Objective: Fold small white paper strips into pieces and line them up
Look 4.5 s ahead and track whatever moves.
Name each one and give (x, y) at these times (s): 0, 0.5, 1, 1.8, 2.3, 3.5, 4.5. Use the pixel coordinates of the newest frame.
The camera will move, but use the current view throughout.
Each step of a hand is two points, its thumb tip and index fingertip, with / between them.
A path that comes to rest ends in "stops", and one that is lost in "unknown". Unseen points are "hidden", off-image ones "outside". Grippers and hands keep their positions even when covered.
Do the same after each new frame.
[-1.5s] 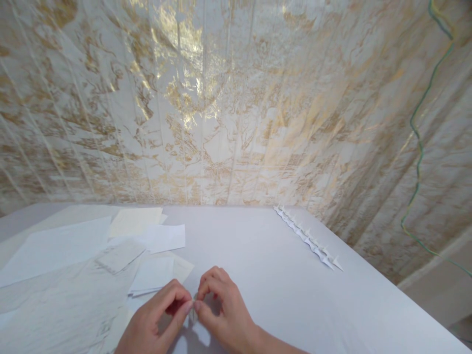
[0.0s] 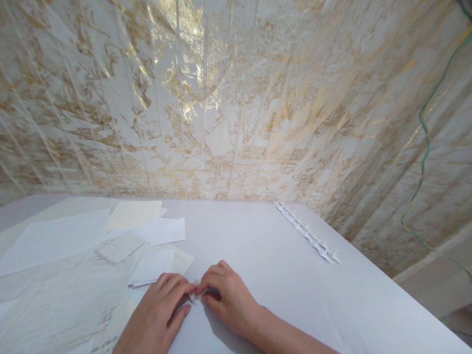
small folded white paper piece: (195, 298) (197, 297) (193, 302) (197, 295) (199, 294) (195, 294) (191, 288)
left hand: (188, 303)/(195, 298) (192, 305)/(199, 294) (188, 298)/(191, 307) (190, 294)/(194, 304) (195, 287)/(195, 298) (193, 285)/(195, 291) (194, 279)/(195, 280)
right hand: (207, 298)/(194, 300) (202, 294)/(199, 296) (197, 300)/(197, 300) (210, 284)/(201, 287) (206, 285)/(201, 287) (199, 288)/(196, 287) (191, 292)/(195, 287)

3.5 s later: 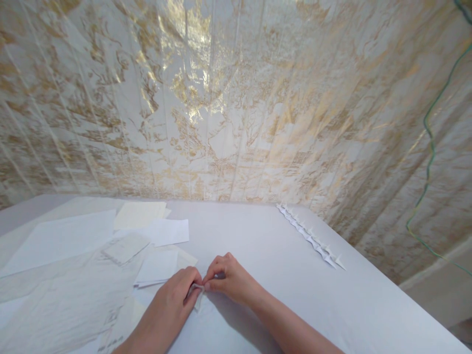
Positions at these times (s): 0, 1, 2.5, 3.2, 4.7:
small folded white paper piece: (199, 295) (195, 289) (192, 281) (194, 283) (194, 277)
left hand: (197, 287)/(199, 293) (198, 280)/(200, 281) (210, 283)/(205, 283) (208, 281)/(205, 284) (198, 273)/(196, 281)
right hand: (203, 289)/(200, 289) (195, 293)/(198, 289) (201, 281)/(192, 281) (204, 279)/(191, 282) (199, 274)/(197, 278)

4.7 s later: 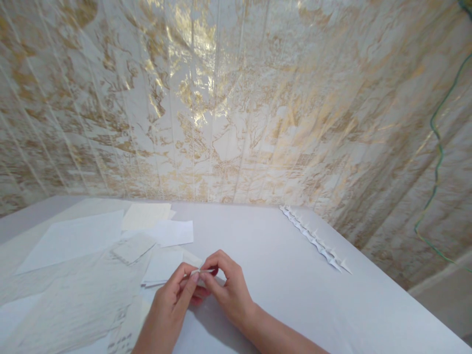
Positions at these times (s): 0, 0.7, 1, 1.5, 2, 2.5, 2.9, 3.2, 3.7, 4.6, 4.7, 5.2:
small folded white paper piece: (199, 277) (197, 278) (195, 278) (198, 279) (197, 278) (201, 275) (206, 271) (208, 300) (208, 303) (207, 308) stops
left hand: (204, 274)/(201, 282) (206, 280)/(206, 278) (205, 272)/(203, 280) (203, 271)/(204, 284) (200, 269)/(203, 284) (207, 273)/(204, 279) (203, 278)/(203, 284) (198, 297)/(207, 303) (201, 314)/(205, 311) (199, 306)/(202, 313) stops
right hand: (204, 275)/(202, 279) (203, 272)/(202, 279) (204, 269)/(201, 274) (204, 263)/(208, 277) (203, 269)/(209, 277) (208, 260)/(212, 275) (211, 254)/(215, 265) (215, 257)/(217, 248) (212, 313)/(210, 294) (209, 310)/(211, 304) stops

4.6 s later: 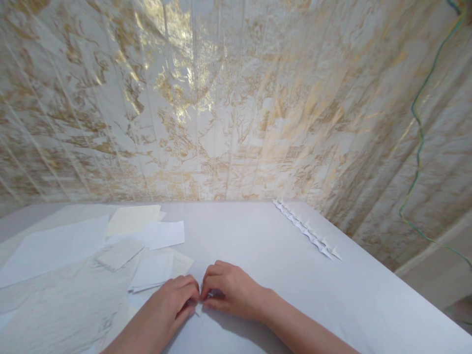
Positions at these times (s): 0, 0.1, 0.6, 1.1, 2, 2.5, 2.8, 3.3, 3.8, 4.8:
small folded white paper piece: (199, 308) (199, 307) (200, 308) (201, 306) (201, 301) (201, 302) (199, 301) (200, 283) (198, 283) (199, 293)
left hand: (191, 307)/(194, 314) (190, 306)/(194, 314) (193, 306)/(195, 316) (194, 302)/(196, 307) (199, 293)/(200, 301) (197, 290)/(199, 297) (201, 285)/(199, 296) (201, 274)/(195, 266) (208, 280)/(211, 288) (217, 290)/(217, 298)
right hand: (202, 310)/(203, 304) (204, 308)/(203, 303) (203, 309)/(203, 303) (205, 297)/(204, 299) (204, 294)/(205, 295) (201, 298)/(204, 294) (203, 295)/(204, 292) (205, 280)/(208, 280) (204, 283)/(209, 287) (207, 286)/(200, 291)

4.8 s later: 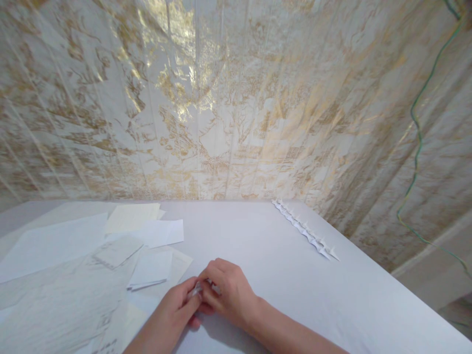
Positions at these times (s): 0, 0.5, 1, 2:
small folded white paper piece: (198, 291) (199, 288) (201, 285) (203, 283)
left hand: (215, 289)/(215, 296) (211, 282)/(215, 293) (205, 280)/(208, 298) (204, 279)/(208, 298)
right hand: (206, 285)/(199, 289) (208, 281)/(197, 288) (207, 278)/(205, 284) (210, 257)/(209, 281)

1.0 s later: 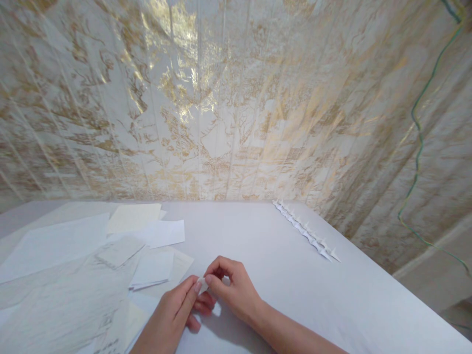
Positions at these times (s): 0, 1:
right hand: (208, 279)/(207, 284) (212, 258)/(210, 281)

